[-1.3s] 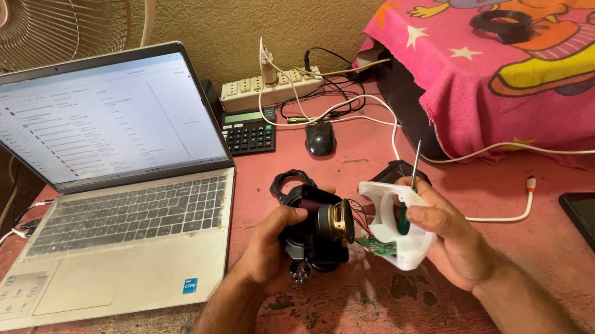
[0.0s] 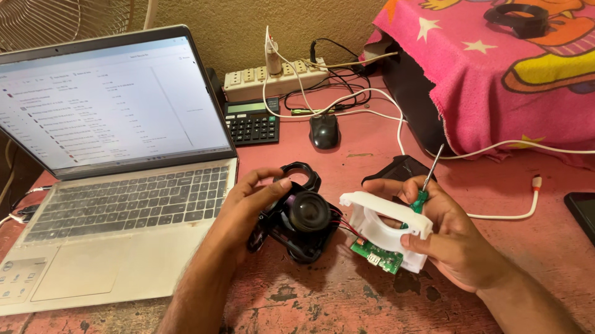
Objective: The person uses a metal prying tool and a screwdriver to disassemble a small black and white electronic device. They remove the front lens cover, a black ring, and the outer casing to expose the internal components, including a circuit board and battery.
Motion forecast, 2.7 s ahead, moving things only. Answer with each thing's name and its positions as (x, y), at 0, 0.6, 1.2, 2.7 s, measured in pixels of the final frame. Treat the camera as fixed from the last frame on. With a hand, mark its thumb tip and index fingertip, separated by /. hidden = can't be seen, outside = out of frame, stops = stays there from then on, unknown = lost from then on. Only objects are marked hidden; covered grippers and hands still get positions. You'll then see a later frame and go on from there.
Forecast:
round black speaker driver: (308, 212) (298, 202) (300, 192) (362, 285)
white plastic frame with circuit board: (386, 230) (376, 231) (376, 231) (413, 238)
green-handled screwdriver: (423, 193) (414, 194) (419, 197) (447, 201)
left hand: (287, 187)/(286, 176) (308, 228)/(299, 168) (305, 209)/(289, 154) (335, 254)/(290, 169)
right hand: (401, 237)/(409, 200) (392, 239)/(401, 205) (394, 242)/(396, 213) (436, 262)/(430, 216)

